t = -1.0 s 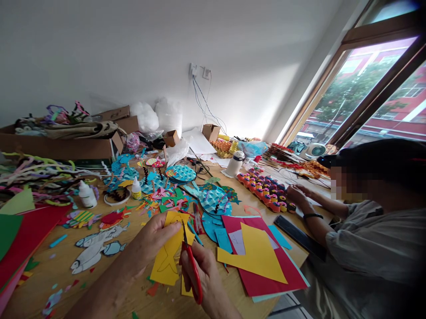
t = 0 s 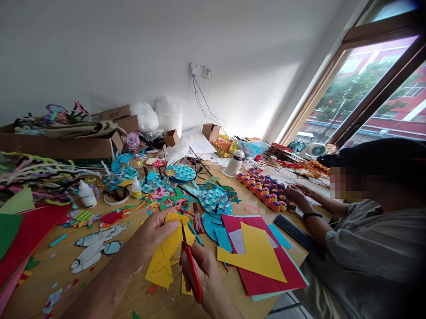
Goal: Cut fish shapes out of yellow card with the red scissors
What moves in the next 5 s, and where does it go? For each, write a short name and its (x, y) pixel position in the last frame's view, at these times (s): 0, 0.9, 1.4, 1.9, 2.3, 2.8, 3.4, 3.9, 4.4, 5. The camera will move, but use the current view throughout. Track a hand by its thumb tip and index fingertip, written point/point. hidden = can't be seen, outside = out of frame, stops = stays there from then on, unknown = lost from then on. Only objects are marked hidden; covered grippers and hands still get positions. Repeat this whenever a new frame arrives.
red scissors: (190, 261) (190, 262) (190, 262) (191, 261) (191, 262) (191, 262) (191, 256) (201, 225) (199, 210) (198, 205)
yellow card with fish outline: (167, 250) (168, 249) (166, 249) (168, 253) (167, 253) (165, 255) (154, 252) (152, 244) (159, 230) (149, 206)
left hand: (185, 221)/(183, 227) (185, 221)/(180, 228) (186, 220)/(186, 224) (188, 222)/(184, 229) (187, 224)/(185, 230) (189, 227)/(188, 231) (182, 223)/(177, 230) (173, 227)/(165, 235) (158, 207)/(162, 218) (178, 213)/(164, 231)
right hand: (181, 248)/(181, 269) (182, 247)/(181, 270) (181, 248)/(182, 271) (184, 246)/(183, 270) (182, 247)/(184, 269) (181, 248)/(184, 271) (184, 241)/(182, 263) (182, 232)/(191, 228) (183, 218)/(190, 214) (180, 204)/(188, 203)

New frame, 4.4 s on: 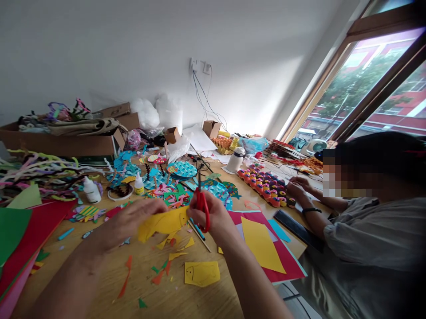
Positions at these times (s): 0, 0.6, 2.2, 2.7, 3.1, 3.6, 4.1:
red scissors: (201, 204) (200, 199) (174, 238) (178, 239) (181, 241) (182, 243) (184, 245)
yellow card with fish outline: (164, 222) (154, 200) hidden (142, 209) (145, 208) (146, 201) (148, 205)
left hand: (162, 201)/(166, 212) (181, 207)/(168, 223) unknown
right hand: (186, 211)/(192, 207) (183, 198)/(190, 197) (166, 224)/(168, 239) (170, 224)/(173, 242) (173, 227)/(178, 245) (173, 230)/(180, 248) (176, 227)/(176, 249)

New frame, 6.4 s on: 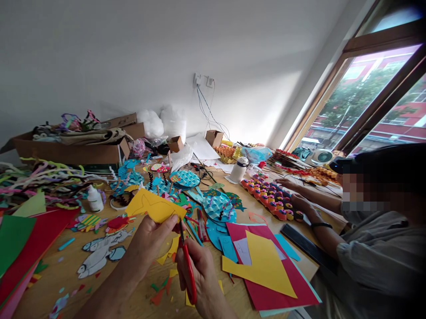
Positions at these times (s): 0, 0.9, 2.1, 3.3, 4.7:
yellow card with fish outline: (155, 207) (158, 209) (160, 210) (161, 209) (164, 212)
left hand: (179, 216)/(183, 224) (181, 218)/(184, 228) (176, 218)/(178, 226) (176, 218)/(178, 229) (179, 224)/(183, 232)
right hand: (177, 246)/(183, 269) (182, 247)/(182, 271) (178, 251)/(179, 275) (178, 251)/(181, 276) (180, 257)/(184, 275)

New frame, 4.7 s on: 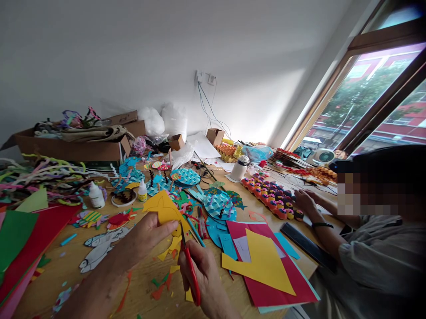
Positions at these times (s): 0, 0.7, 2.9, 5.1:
yellow card with fish outline: (165, 209) (165, 211) (170, 217) hidden
left hand: (180, 221)/(184, 229) (181, 221)/(184, 228) (180, 223)/(169, 238) unknown

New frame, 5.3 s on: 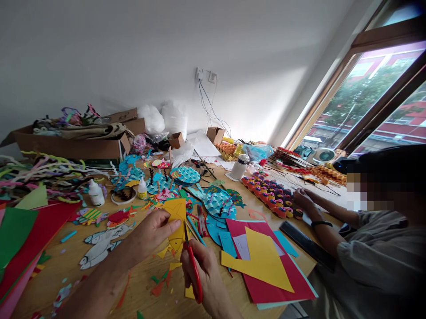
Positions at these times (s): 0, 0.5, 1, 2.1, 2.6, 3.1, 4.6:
yellow card with fish outline: (176, 218) (176, 217) (177, 218) (176, 222) (177, 222) (177, 225) (177, 229)

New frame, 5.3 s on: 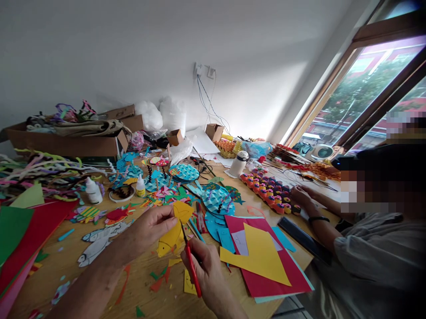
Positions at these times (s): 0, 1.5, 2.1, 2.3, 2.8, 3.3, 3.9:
red scissors: (190, 259) (190, 259) (191, 258) (191, 258) (197, 266) (198, 269) (198, 269)
yellow card with fish outline: hidden (173, 231) (173, 232) (174, 234) (184, 233) (188, 230) (190, 230)
right hand: (182, 249)/(189, 264) (182, 249)/(191, 266) (182, 247)/(190, 267) (182, 246)/(189, 267) (187, 243)/(178, 264) (186, 246)/(179, 264) (188, 245)/(182, 264)

